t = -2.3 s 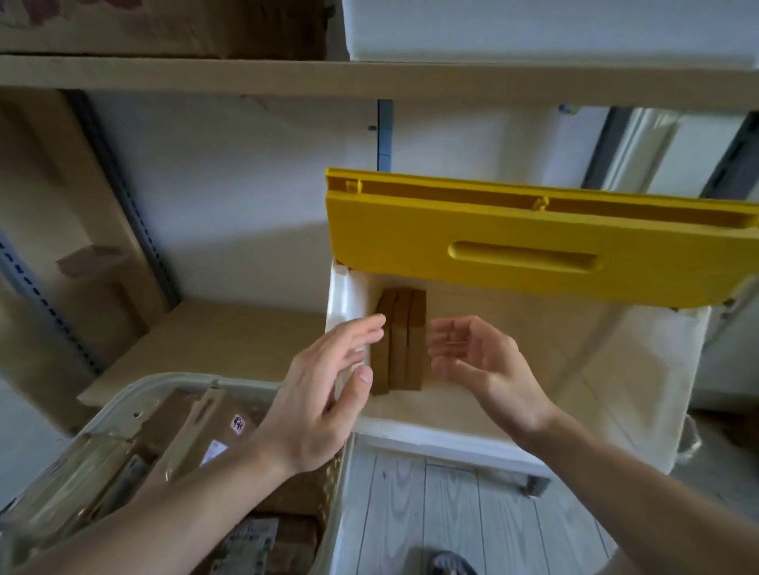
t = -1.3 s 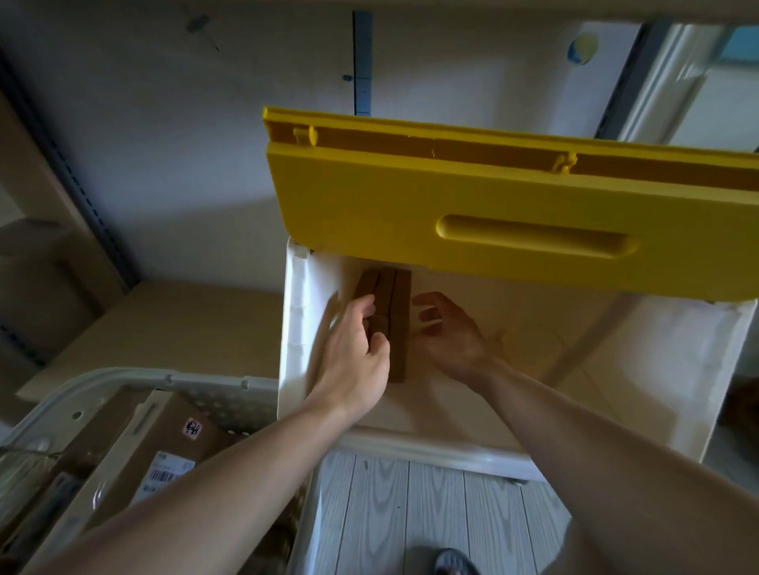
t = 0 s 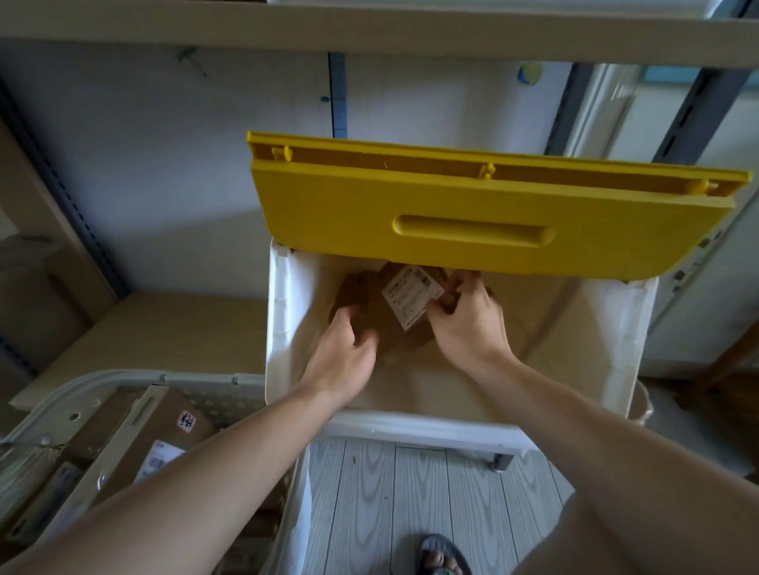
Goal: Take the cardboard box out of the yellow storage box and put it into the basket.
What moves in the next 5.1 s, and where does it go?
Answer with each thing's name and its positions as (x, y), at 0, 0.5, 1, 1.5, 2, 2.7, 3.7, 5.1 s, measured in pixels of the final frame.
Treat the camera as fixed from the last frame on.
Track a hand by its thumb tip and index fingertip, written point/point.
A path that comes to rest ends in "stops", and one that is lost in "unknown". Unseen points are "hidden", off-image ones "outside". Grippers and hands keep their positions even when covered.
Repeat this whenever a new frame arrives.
flat cardboard box with white label: (401, 308) (417, 333) (380, 368) (254, 386) (121, 396) (46, 367) (33, 335) (58, 329)
left hand: (371, 325)/(362, 299) (396, 340)/(360, 301) (327, 400)/(333, 324) (163, 367)/(181, 333) (5, 377)/(33, 353) outside outside outside
right hand: (436, 300)/(445, 287) (446, 319)/(460, 322) (422, 294)/(436, 278) (358, 326)/(372, 326) (226, 328)/(240, 311) (144, 297)/(138, 309) (61, 343)/(66, 287) (175, 336)/(140, 310)

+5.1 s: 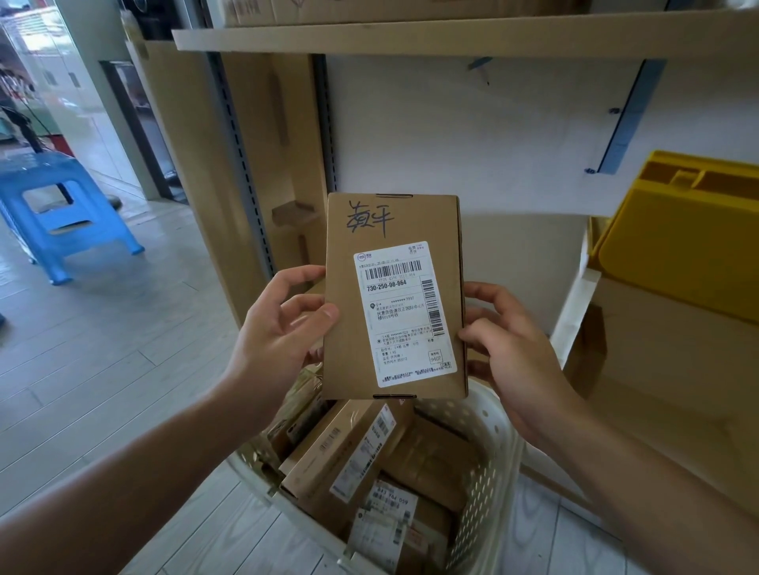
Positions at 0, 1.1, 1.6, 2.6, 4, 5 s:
flat cardboard box with white label: (394, 296) (400, 305) (397, 411) (377, 457) (440, 409) (440, 409)
flat cardboard box with white label: (592, 350) (592, 350) (592, 350) (592, 350) (592, 350) (613, 348)
left hand: (330, 306)/(327, 276) (339, 313)/(334, 312) (371, 399)/(354, 391) (381, 446)/(375, 429) (641, 372)/(653, 338) (616, 373)/(597, 325)
right hand: (467, 329)/(450, 298) (462, 321)/(457, 296) (417, 410)/(409, 413) (382, 451)/(390, 454) (692, 438)/(711, 393) (579, 361)/(573, 333)

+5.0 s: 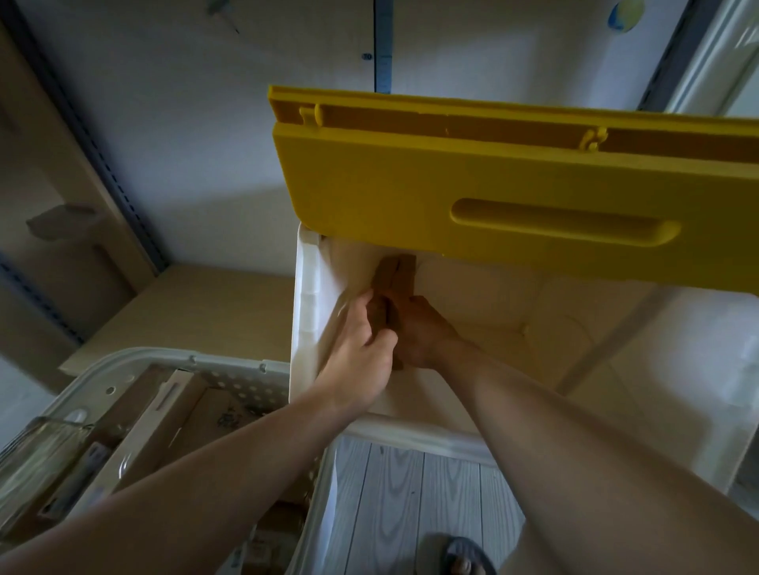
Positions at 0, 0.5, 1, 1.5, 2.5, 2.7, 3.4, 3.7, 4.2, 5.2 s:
flat cardboard box with white label: (402, 296) (408, 316) (452, 329) (469, 326) (145, 380) (111, 338) (69, 305) (84, 285) (39, 321) (54, 327)
left hand: (387, 325)/(371, 281) (392, 325)/(378, 281) (451, 345)/(435, 289) (434, 341)/(441, 326) outside outside (19, 373)/outside outside/(42, 273) outside/(25, 283) outside
right hand: (370, 319)/(373, 291) (408, 293)/(405, 283) (459, 320)/(443, 290) (454, 373)/(439, 324) (252, 327)/(269, 291) (218, 301)/(229, 270) (134, 287)/(58, 306) (81, 312)/(64, 305) (51, 340)/(143, 310) (132, 303)/(152, 235)

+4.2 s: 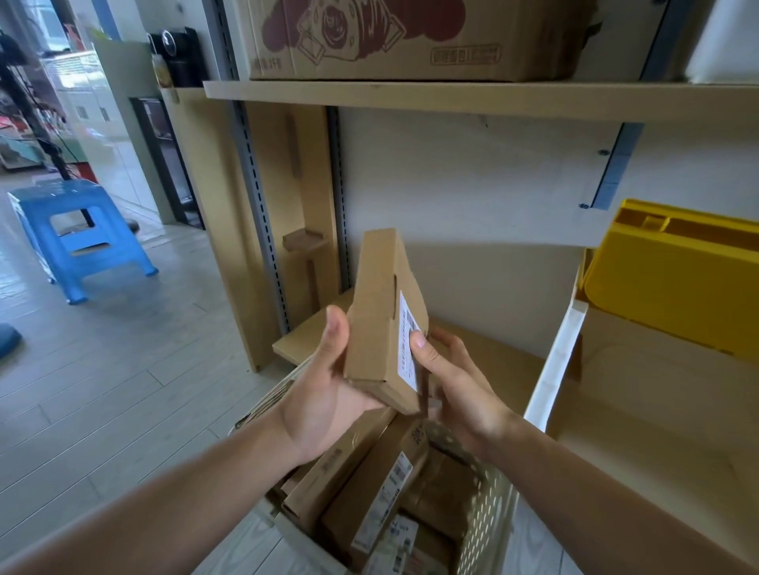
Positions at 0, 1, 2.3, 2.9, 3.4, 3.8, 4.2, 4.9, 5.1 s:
flat cardboard box with white label: (387, 320) (376, 325) (382, 312) (383, 377) (388, 336) (395, 334) (397, 340) (406, 454) (397, 483)
left hand: (367, 314)/(401, 296) (295, 310)/(281, 270) (336, 336)/(318, 295) (328, 327)/(304, 280) (338, 334)/(335, 299) (341, 335)/(339, 299) (345, 340)/(341, 304) (405, 434)/(411, 392) (413, 468)/(425, 431)
right hand: (405, 337)/(417, 327) (443, 324)/(468, 280) (451, 306)/(500, 251) (411, 340)/(444, 353) (443, 322)/(457, 321) (451, 321)/(461, 319) (454, 330)/(461, 323) (420, 437)/(414, 437) (410, 430)/(408, 446)

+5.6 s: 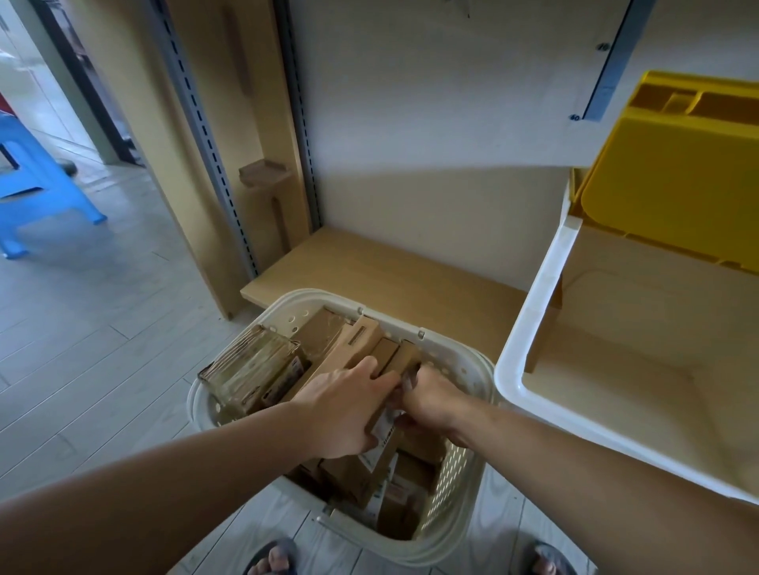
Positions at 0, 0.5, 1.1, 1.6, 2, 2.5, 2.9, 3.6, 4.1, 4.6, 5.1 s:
flat cardboard box with white label: (544, 326) (544, 326) (544, 326) (544, 326) (583, 293) (581, 306) (632, 346) (691, 363) (486, 297) (373, 264) (406, 259)
left hand: (380, 434)/(397, 384) (376, 372)/(382, 373) (464, 343)/(481, 302) (632, 355)/(642, 309) (603, 343)/(590, 301) (588, 350)/(587, 326) (630, 328)/(637, 305) (631, 320)/(603, 245) (392, 246)/(363, 255) (312, 255)/(262, 232) (392, 258)/(345, 202)
right hand: (383, 394)/(379, 393) (386, 393)/(395, 395) (511, 353)/(510, 315) (662, 386)/(674, 349) (650, 359)/(656, 325) (647, 363)/(641, 330) (667, 344)/(689, 315) outside/(756, 359) (630, 258)/(575, 264) (490, 216)/(450, 234) (513, 211)/(419, 216)

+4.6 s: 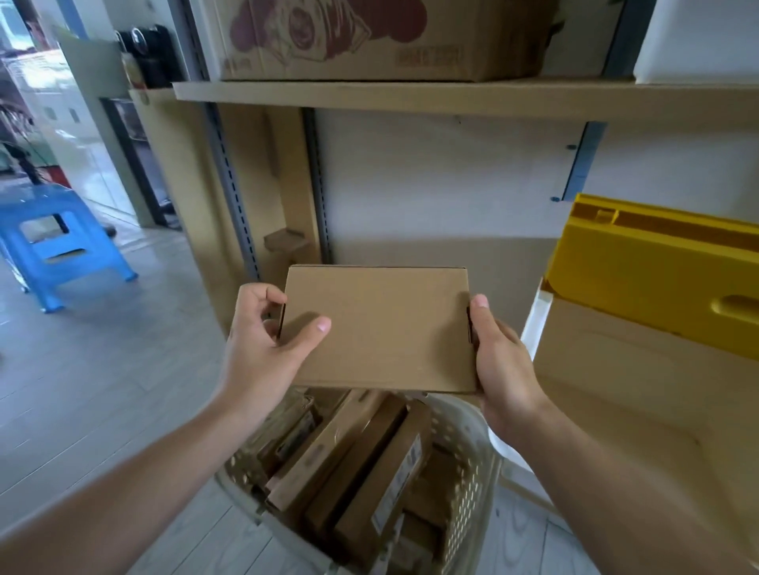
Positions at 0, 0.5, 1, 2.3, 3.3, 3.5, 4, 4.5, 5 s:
flat cardboard box with white label: (379, 328) (406, 326) (406, 331) (368, 314) (387, 340) (384, 343) (382, 350) (393, 409) (409, 466)
left hand: (329, 322)/(289, 303) (393, 327)/(357, 279) (399, 305)/(405, 281) (287, 311)/(291, 291) (335, 329)/(334, 291) (332, 326)/(331, 289) (336, 332)/(332, 290) (385, 375)/(384, 329) (430, 440)/(440, 388)
right hand: (475, 291)/(444, 304) (491, 289)/(416, 291) (416, 308)/(380, 312) (435, 310)/(455, 287) (424, 322)/(451, 339) (420, 327)/(447, 337) (419, 334)/(444, 341) (408, 398)/(434, 357) (423, 402)/(416, 411)

